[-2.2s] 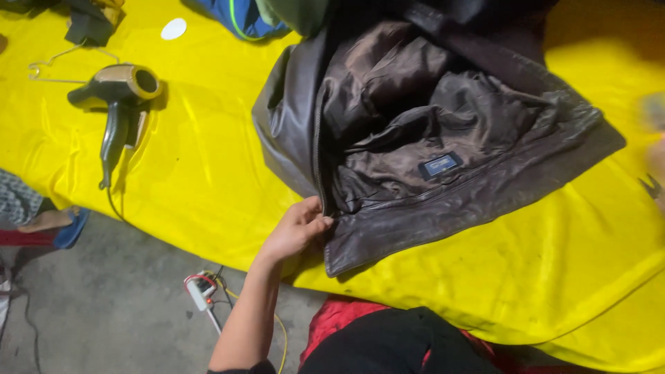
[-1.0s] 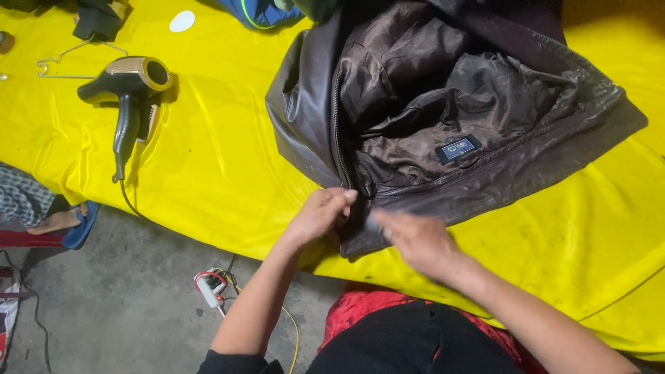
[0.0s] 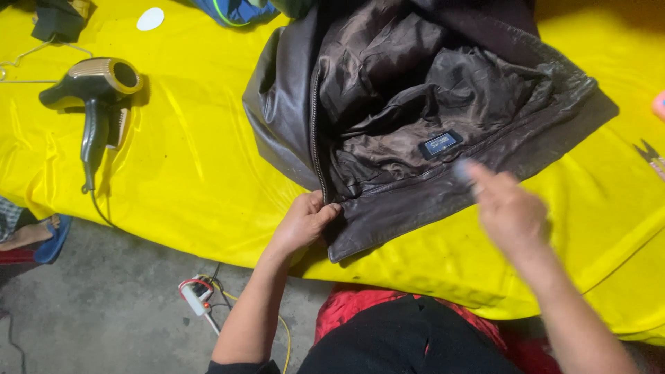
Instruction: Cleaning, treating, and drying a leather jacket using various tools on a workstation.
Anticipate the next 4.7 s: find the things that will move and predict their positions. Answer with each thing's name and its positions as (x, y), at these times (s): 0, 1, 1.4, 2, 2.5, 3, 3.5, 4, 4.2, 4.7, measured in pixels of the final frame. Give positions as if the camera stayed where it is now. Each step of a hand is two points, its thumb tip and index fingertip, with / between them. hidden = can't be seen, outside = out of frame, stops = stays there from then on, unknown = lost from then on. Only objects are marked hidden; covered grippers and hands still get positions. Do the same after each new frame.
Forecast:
brown leather jacket: (424, 112) (417, 111) (418, 112) (414, 113) (408, 111) (413, 111) stops
brush wrapped in grey cloth: (465, 173) (485, 176) (523, 144) (445, 201) (511, 173) (567, 130) (581, 103) (539, 124) (606, 107) (574, 129)
left hand: (340, 206)/(329, 213) (346, 228)/(346, 203) (345, 228)/(349, 204) (334, 211)/(338, 215) (313, 212)/(308, 224) (325, 212)/(306, 229) (328, 215)/(307, 233) stops
right hand: (471, 192)/(456, 172) (504, 199)/(485, 177) (539, 161)/(520, 139) (468, 219)/(447, 201) (518, 183)/(510, 186) (581, 148)/(561, 126) (594, 125)/(578, 99) (570, 144)/(542, 117) (614, 130)/(600, 105) (597, 151)/(577, 127)

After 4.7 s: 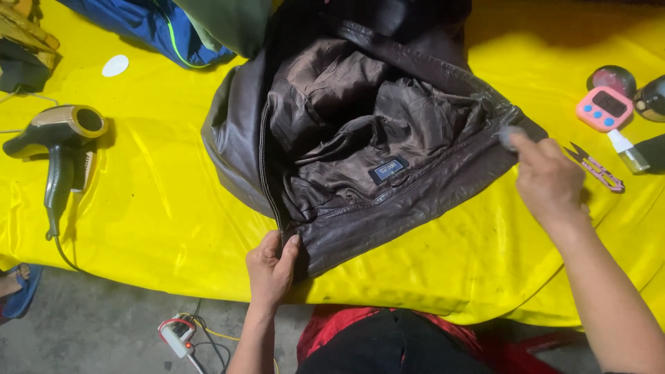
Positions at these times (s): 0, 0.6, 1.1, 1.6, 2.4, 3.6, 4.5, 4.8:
brush wrapped in grey cloth: (511, 139) (506, 132) (361, 229) (304, 231) (343, 228) (456, 170) (511, 117) (511, 116)
left hand: (294, 239)/(277, 259) (292, 244)/(287, 255) (296, 252)/(304, 225) (291, 259)/(306, 227) (296, 236)/(302, 239) (297, 242)/(303, 238) (299, 245)/(303, 247) (299, 245)/(301, 250)
right hand: (533, 157)/(513, 138) (518, 152)/(502, 131) (383, 234)/(364, 221) (321, 238)/(296, 223) (361, 245)/(334, 233) (458, 192)/(440, 175) (518, 131)/(504, 115) (523, 124)/(518, 110)

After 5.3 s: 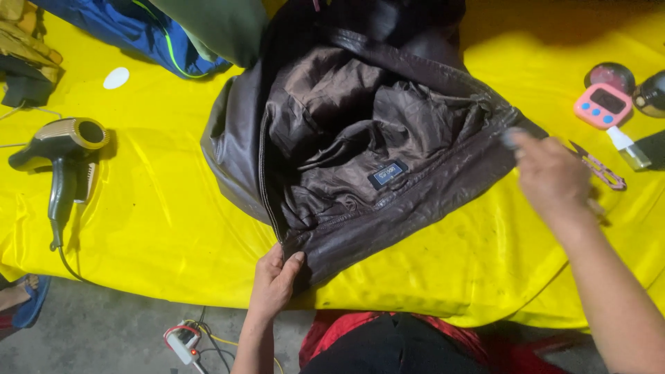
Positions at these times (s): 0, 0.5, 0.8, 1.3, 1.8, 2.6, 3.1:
brush wrapped in grey cloth: (513, 140) (441, 189) (401, 191) (366, 201) (326, 212) (300, 223) (312, 180)
left hand: (298, 256)/(297, 261) (301, 256)/(292, 265) (302, 256)/(299, 258) (299, 226)/(288, 230) (291, 228)/(289, 218) (291, 226)/(290, 223) (295, 232)/(294, 226)
right hand: (528, 155)/(512, 138) (462, 189)/(453, 190) (415, 190)/(411, 205) (384, 208)/(363, 199) (343, 217)/(328, 202) (322, 226)/(302, 217) (323, 197)/(304, 190)

